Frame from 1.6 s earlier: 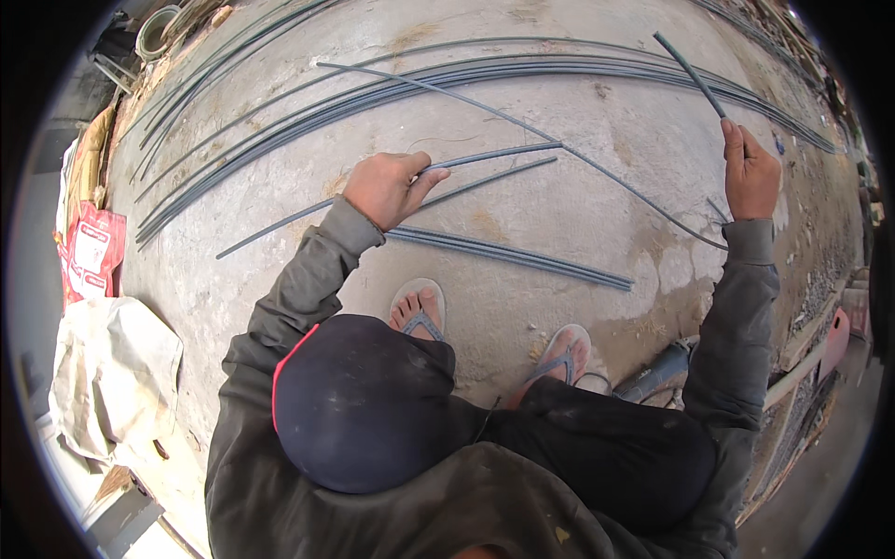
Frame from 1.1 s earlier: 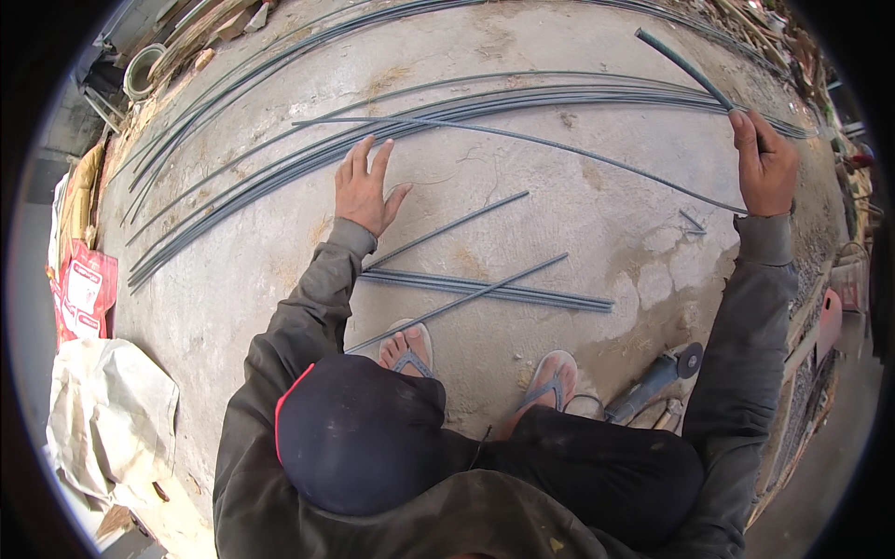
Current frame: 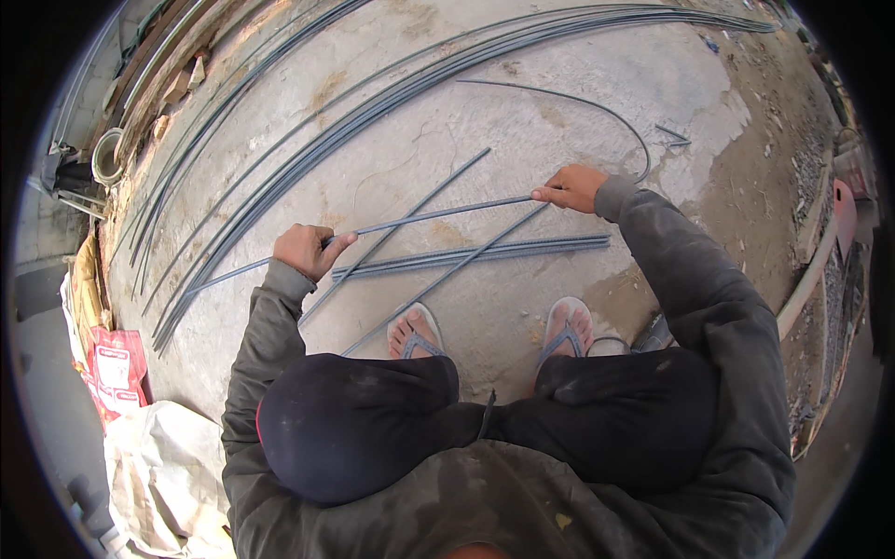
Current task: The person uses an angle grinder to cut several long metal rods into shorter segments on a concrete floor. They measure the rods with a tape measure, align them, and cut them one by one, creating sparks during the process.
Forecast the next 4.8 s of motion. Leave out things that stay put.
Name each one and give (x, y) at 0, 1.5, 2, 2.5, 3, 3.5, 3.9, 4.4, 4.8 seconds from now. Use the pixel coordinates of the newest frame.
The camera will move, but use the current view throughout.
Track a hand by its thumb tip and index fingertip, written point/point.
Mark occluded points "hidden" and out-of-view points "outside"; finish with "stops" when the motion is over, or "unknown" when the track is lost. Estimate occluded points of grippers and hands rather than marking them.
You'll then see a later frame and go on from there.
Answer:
long bent steel rod: (626, 124) (552, 23) (629, 131) (602, 184) (609, 181) stops
short steel rod: (447, 275) (447, 275) (447, 275) (444, 267) (442, 267) (446, 266) (476, 262) (474, 270) (481, 260)
short steel rod: (357, 233) (208, 111) (405, 229) (443, 263) (446, 264) (452, 267) (478, 268) (477, 273) (484, 264)
left hand: (353, 238)/(322, 253) (211, 140)/(223, 207) (433, 233)/(404, 239) (438, 283)/(434, 263) (433, 282)/(430, 265) (433, 285)/(433, 269) (457, 273)/(465, 260) (456, 283)/(467, 271) (469, 272)/(478, 262)

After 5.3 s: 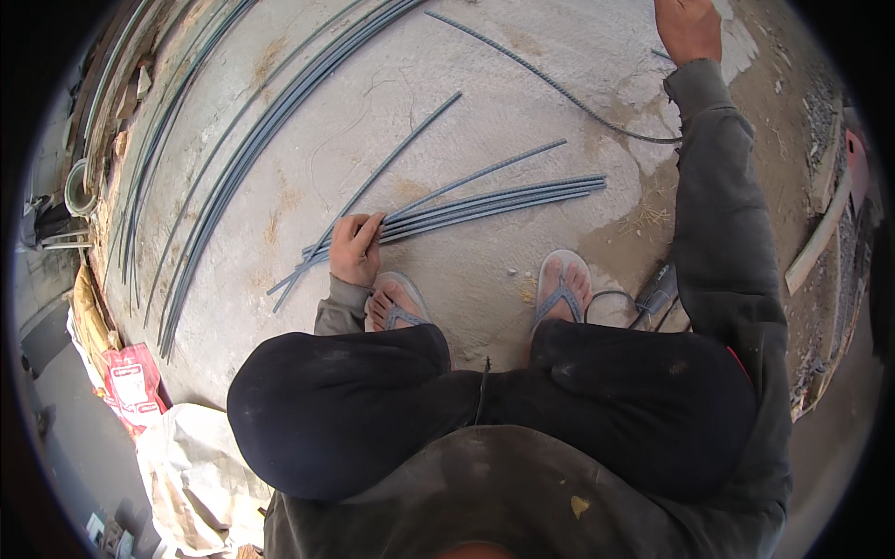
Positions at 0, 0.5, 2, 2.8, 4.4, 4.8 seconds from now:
long bent steel rod: (594, 116) (599, 117) (534, 114) (474, 128) (446, 122) (457, 113)
short steel rod: (406, 208) (357, 184) (336, 173) stops
left hand: (378, 228)/(382, 212) (348, 207)/(341, 192) (399, 64)/(380, 164) (275, 134)/(333, 197) (362, 245)/(342, 256) (351, 232)/(336, 239)
right hand: outside outside/(681, 20) outside/(643, 12) outside outside/(671, 27) outside

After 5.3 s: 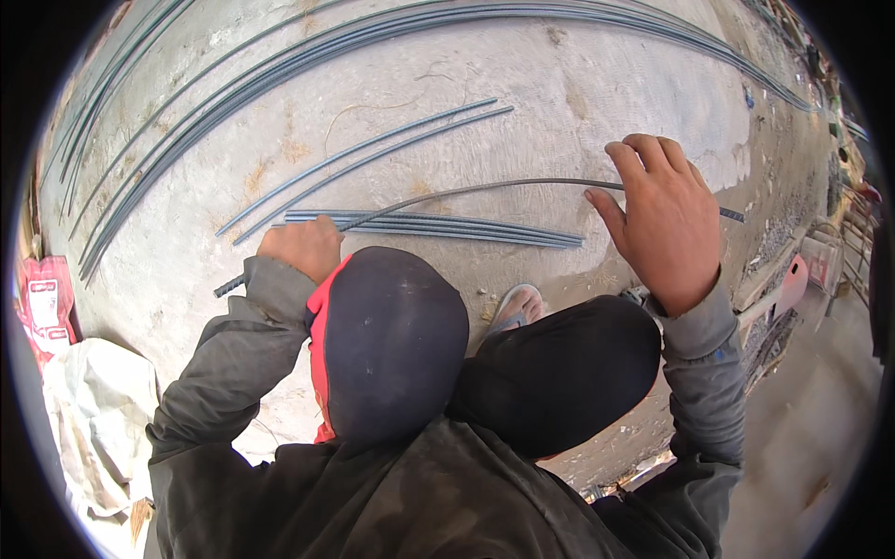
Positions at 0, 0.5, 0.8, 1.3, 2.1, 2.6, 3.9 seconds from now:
long bent steel rod: (489, 186) (491, 179) (486, 177) (479, 179) (546, 112) (535, 252) (592, 42)
left hand: (340, 242)/(317, 242) (308, 250)/(292, 258) (306, 220)/(284, 228) (344, 248)/(310, 251) (378, 193)/(352, 200) (396, 212)/(368, 193) (438, 89)/(401, 103)
right hand: (605, 194)/(631, 177) (630, 218)/(650, 226) (634, 212)/(653, 217) (622, 251)/(640, 269) (650, 164)/(661, 157) (599, 386)/(603, 385) (598, 372)/(609, 375)

